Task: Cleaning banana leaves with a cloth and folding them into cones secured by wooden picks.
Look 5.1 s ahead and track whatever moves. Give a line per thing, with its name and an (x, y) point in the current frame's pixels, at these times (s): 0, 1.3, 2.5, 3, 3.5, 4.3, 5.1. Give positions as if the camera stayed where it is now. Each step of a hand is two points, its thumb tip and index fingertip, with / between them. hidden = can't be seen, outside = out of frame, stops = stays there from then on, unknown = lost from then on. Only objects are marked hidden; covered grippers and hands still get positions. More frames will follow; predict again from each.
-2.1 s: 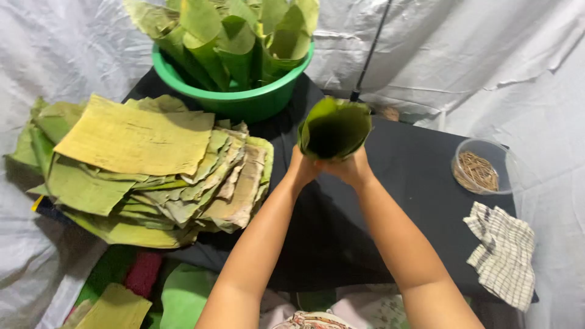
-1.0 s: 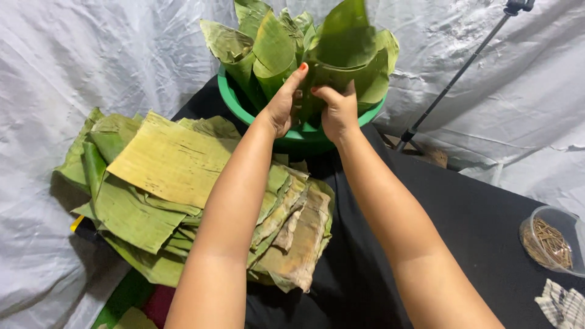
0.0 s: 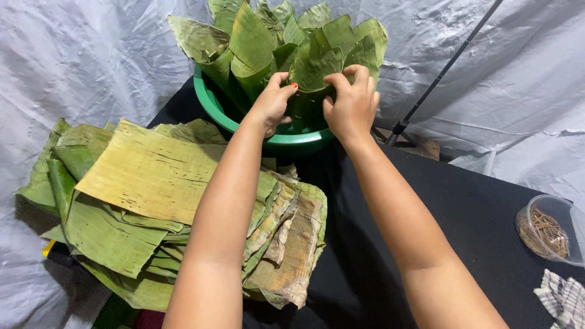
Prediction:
rolled green banana leaf cone: (314, 80) (306, 88) (307, 86) (310, 90) (300, 101) stops
yellow-green rectangular banana leaf: (151, 174) (151, 174) (151, 174) (151, 174) (151, 174) (151, 174) (173, 164)
left hand: (296, 84)/(296, 77) (301, 89)/(275, 65) (300, 78)/(285, 71) (290, 75)/(283, 83) (286, 60)/(270, 72) (104, 127)/(118, 135) (93, 180)/(84, 178)
right hand: (329, 99)/(328, 81) (324, 103)/(318, 94) (311, 116)/(315, 114) (305, 121)/(313, 106) (321, 99)/(330, 82) (273, 152)/(271, 136) (246, 200)/(239, 187)

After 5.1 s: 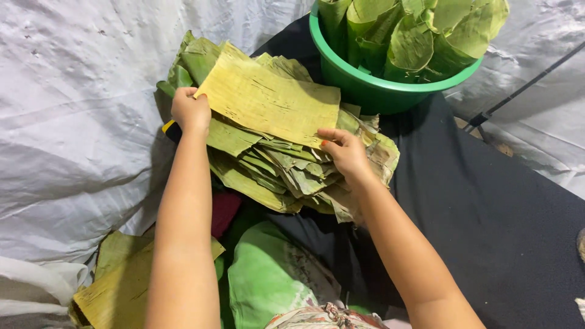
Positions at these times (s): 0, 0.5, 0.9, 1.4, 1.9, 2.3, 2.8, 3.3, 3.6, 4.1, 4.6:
yellow-green rectangular banana leaf: (268, 99) (356, 140) (448, 192) (524, 256) (523, 270) (523, 270) (514, 264) (518, 260) (519, 265) (554, 276) (518, 260)
white checkered cloth: (580, 309) (580, 309) (580, 309) (580, 309) outside outside (486, 264) (526, 290) (554, 299) (471, 235) (538, 271)
left hand: (202, 96)/(196, 93) (268, 133)/(266, 118) (353, 170)/(360, 162) (420, 222)/(424, 214) (417, 219)/(413, 221) (418, 222)/(415, 229) stops
right hand: (322, 143)/(319, 132) (418, 184)/(414, 164) (500, 253)/(500, 233) outside/(566, 311) outside outside (479, 268)/(497, 254) (498, 274)/(511, 256) (550, 290)/(557, 282) (456, 230)/(465, 212) (537, 262)/(540, 250)

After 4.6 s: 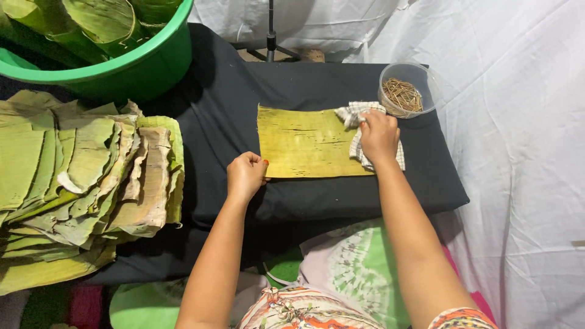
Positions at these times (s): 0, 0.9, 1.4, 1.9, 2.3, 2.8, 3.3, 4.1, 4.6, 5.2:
yellow-green rectangular banana leaf: (322, 143) (321, 141) (315, 144) (315, 142) (321, 145) (335, 141) (333, 132) (335, 132) (322, 133) (326, 133)
white checkered cloth: (367, 133) (364, 155) (322, 141) (338, 135) (371, 138) (295, 150) (298, 134) (300, 129) (262, 119) (277, 117)
left hand: (266, 159)/(265, 165) (266, 159)/(265, 164) (266, 159)/(264, 166) (265, 160)/(264, 166) (265, 161)/(264, 166) (267, 160)/(264, 165) (262, 136)/(258, 142) (334, 142)/(324, 116) (273, 115)/(269, 109) (310, 134)/(305, 113)
right hand: (360, 127)/(357, 117) (357, 152)/(356, 137) (329, 135)/(324, 121) (323, 142)/(331, 113) (374, 128)/(380, 116) (301, 148)/(305, 134) (348, 139)/(353, 121) stops

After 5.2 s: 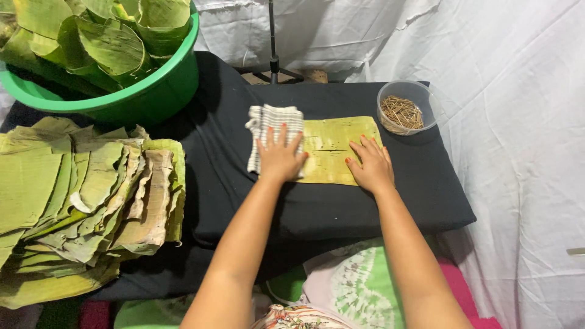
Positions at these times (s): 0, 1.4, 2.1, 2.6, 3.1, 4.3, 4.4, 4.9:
yellow-green rectangular banana leaf: (324, 151) (334, 148) (325, 149) (325, 149) (322, 149) (312, 154) (310, 157) (317, 169)
white checkered cloth: (276, 137) (298, 133) (281, 132) (269, 138) (203, 133) (205, 146) stops
left hand: (308, 152)/(303, 132) (327, 152)/(328, 134) (292, 145)/(289, 128) (288, 154)/(290, 136) (217, 150)/(223, 129) (247, 170)/(248, 166) (245, 169)/(244, 165) (227, 145)/(231, 140)
right hand: (349, 159)/(352, 141) (371, 161)/(374, 143) (371, 163)/(374, 144) (371, 163)/(374, 145) (371, 164)/(374, 145) (382, 178)/(379, 172) (385, 175)/(383, 169) (401, 147)/(401, 140)

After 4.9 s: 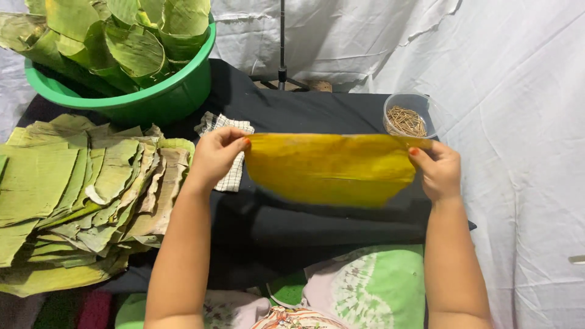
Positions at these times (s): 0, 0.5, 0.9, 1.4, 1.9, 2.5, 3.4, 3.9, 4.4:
yellow-green rectangular banana leaf: (331, 168) (317, 161) (319, 153) (319, 153) (319, 154) (330, 155) (321, 154) (329, 153) (322, 152)
white checkered cloth: (228, 151) (228, 151) (228, 151) (228, 151) (224, 137) (316, 153) (265, 140) (296, 148) (259, 138)
left hand: (246, 141)/(249, 137) (258, 130)/(258, 131) (261, 124)/(263, 126) (264, 131)/(262, 123) (232, 154)/(230, 149) (328, 169)/(327, 148) (271, 149)/(272, 140) (335, 171)/(336, 153) (299, 151)/(289, 132)
right hand: (412, 151)/(412, 144) (375, 131)/(374, 132) (370, 135)/(380, 119) (374, 149)/(374, 141) (377, 147)/(376, 144) stops

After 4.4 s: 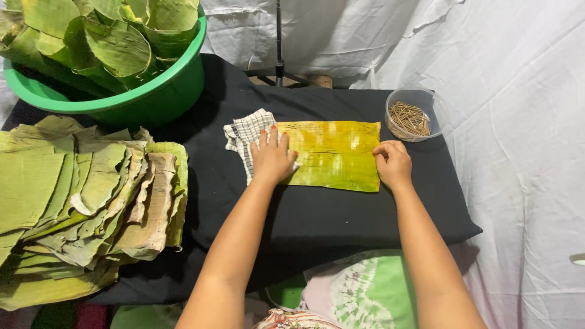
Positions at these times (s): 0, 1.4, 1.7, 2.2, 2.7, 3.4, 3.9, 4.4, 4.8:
white checkered cloth: (254, 142) (289, 138) (267, 138) (299, 146) (305, 163) (336, 161) (368, 152) (311, 150) (366, 142)
left hand: (297, 154)/(285, 135) (313, 155)/(310, 132) (288, 152)/(286, 135) (313, 149)/(306, 133) (265, 164)/(261, 147) stops
right hand: (378, 153)/(377, 150) (378, 153)/(376, 150) (377, 153)/(376, 150) (377, 153)/(376, 151) (376, 151)/(377, 143) (317, 171)/(318, 149) (367, 151)/(366, 139) (295, 164)/(293, 143) (356, 147)/(355, 133)

